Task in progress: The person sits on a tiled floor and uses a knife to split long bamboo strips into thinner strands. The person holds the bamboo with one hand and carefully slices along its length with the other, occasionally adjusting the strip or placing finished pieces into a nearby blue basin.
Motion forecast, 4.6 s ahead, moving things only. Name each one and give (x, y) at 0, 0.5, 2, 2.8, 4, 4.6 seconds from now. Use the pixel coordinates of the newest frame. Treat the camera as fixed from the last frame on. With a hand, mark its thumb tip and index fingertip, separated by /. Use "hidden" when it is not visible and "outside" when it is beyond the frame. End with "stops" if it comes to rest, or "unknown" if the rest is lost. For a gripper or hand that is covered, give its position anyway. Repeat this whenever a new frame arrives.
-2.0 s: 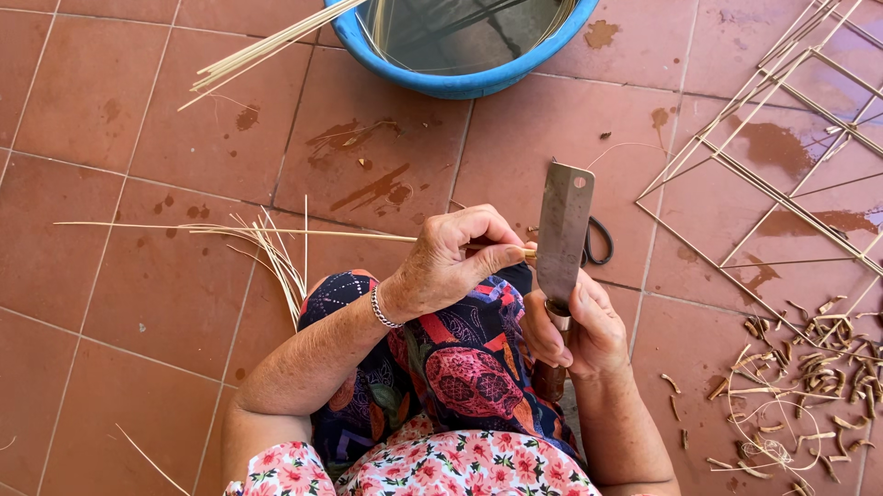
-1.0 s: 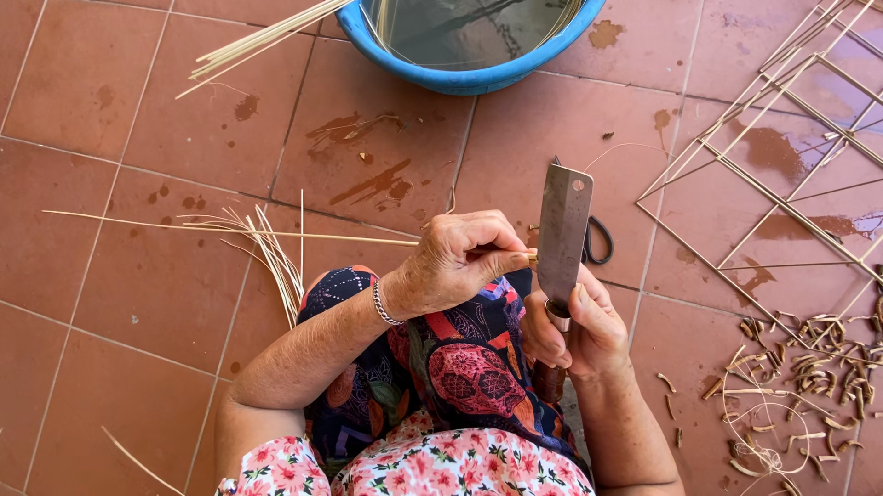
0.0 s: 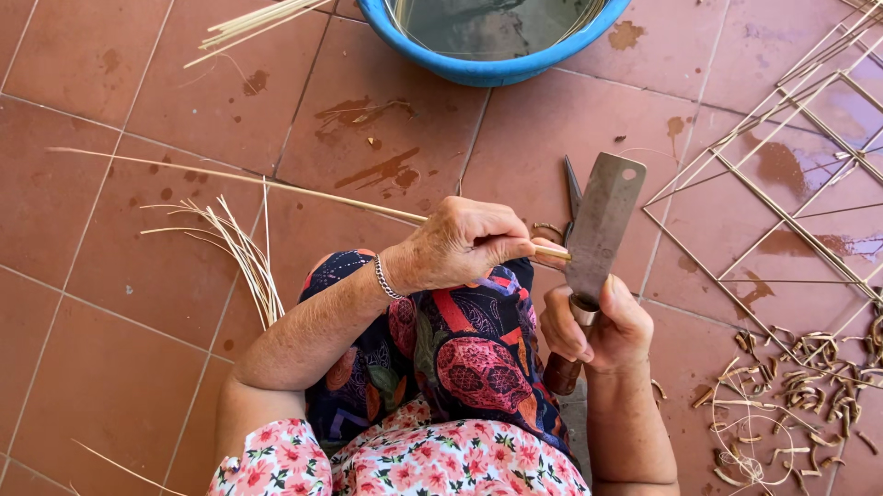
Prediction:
long bamboo strip: (310, 193) (313, 203) (321, 208) (321, 211) (309, 225) (303, 221)
left hand: (528, 250)/(524, 245) (536, 258)/(525, 254) (529, 249)/(525, 252) (536, 259)/(537, 258) (539, 260)/(537, 261) (545, 260)/(535, 261)
right hand: (618, 283)/(542, 247) (615, 282)/(545, 253) (629, 289)/(563, 241) (627, 298)/(560, 247) (618, 284)/(551, 248) (602, 277)/(550, 249)

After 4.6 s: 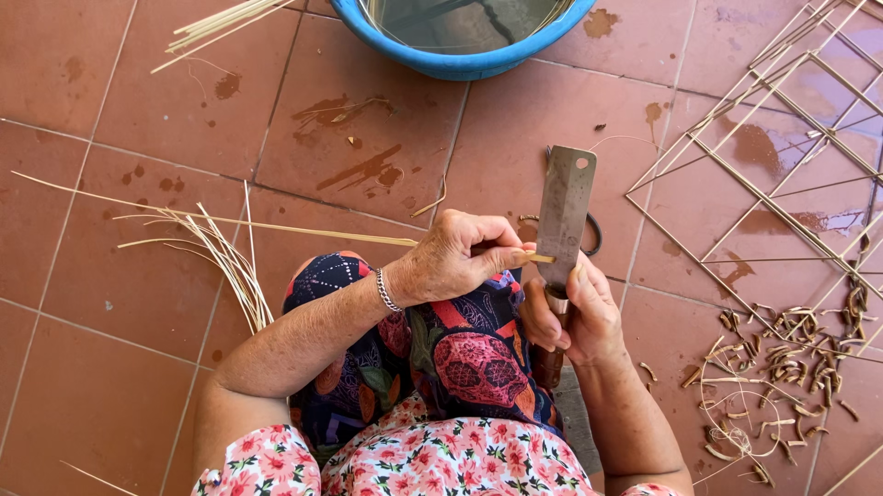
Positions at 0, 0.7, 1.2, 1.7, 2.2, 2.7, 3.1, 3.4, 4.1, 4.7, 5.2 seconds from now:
wide-bladed knife with wooden handle: (556, 266) (556, 266) (555, 264) (569, 267) (545, 260) (529, 235) (566, 192) (604, 177) (588, 146) (516, 184) (586, 116)
long bamboo strip: (283, 227) (290, 213) (299, 226) (308, 220) (310, 230) (298, 226) (325, 210) (354, 200) (445, 138) (449, 153) (473, 110)
left hand: (528, 256)/(517, 257) (523, 260)/(508, 262) (518, 259)/(521, 254) (515, 257)/(504, 255) (528, 254)/(516, 239) (548, 225)/(551, 212) (516, 164)/(508, 161) (408, 91)/(415, 94) (364, 13)/(388, 7) (570, 145)/(540, 87) (391, 9)/(401, 31)
right hand: (583, 269)/(531, 245) (586, 271)/(523, 249) (585, 266)/(530, 244) (593, 278)/(527, 252) (568, 254)/(526, 250) (541, 222)/(525, 239) (588, 168)/(545, 166) (626, 151)/(582, 149) (615, 119)/(574, 145) (517, 136)/(510, 154) (607, 82)/(564, 87)

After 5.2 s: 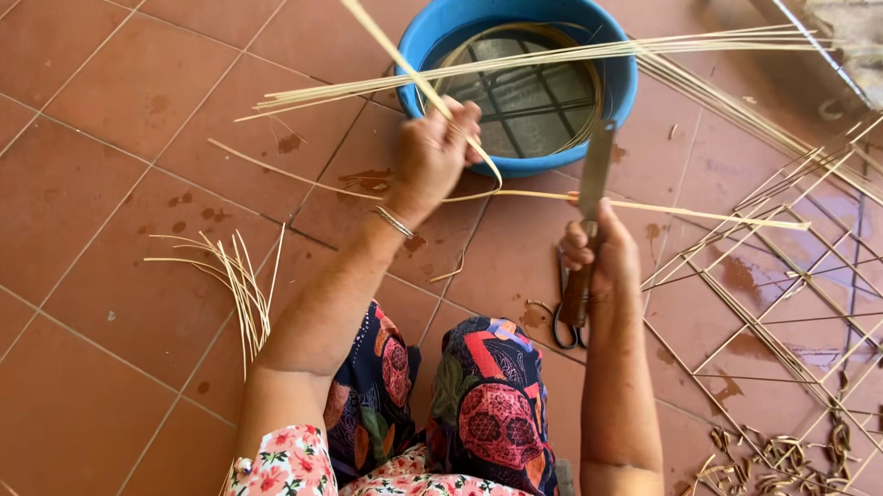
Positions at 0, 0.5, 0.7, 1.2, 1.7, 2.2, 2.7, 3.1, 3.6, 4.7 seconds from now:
wide-bladed knife with wooden handle: (589, 220) (657, 211) (597, 209) (629, 212) (678, 228) (569, 259) (573, 260) (568, 259) (550, 261) (540, 253)
long bamboo strip: (508, 193) (551, 170) (561, 195) (587, 205) (555, 192) (527, 233) (505, 228) (514, 232) (525, 236) (527, 233)
left hand: (476, 108)/(474, 124) (356, 52)/(385, 73) (474, 80)/(493, 90) (588, 220)/(606, 125) (523, 191)/(519, 190) (541, 233)/(528, 235) (518, 228)/(505, 231) (522, 235)/(506, 237) (530, 235)/(511, 241) (523, 240)/(508, 246)
right hand: (608, 199)/(575, 195) (685, 192)/(644, 184) (618, 191)/(588, 181) (650, 196)/(599, 198) (708, 218)/(656, 182) (594, 253)/(543, 226) (598, 250)/(551, 227) (592, 246)/(534, 233) (572, 250)/(535, 238) (562, 238)/(524, 235)

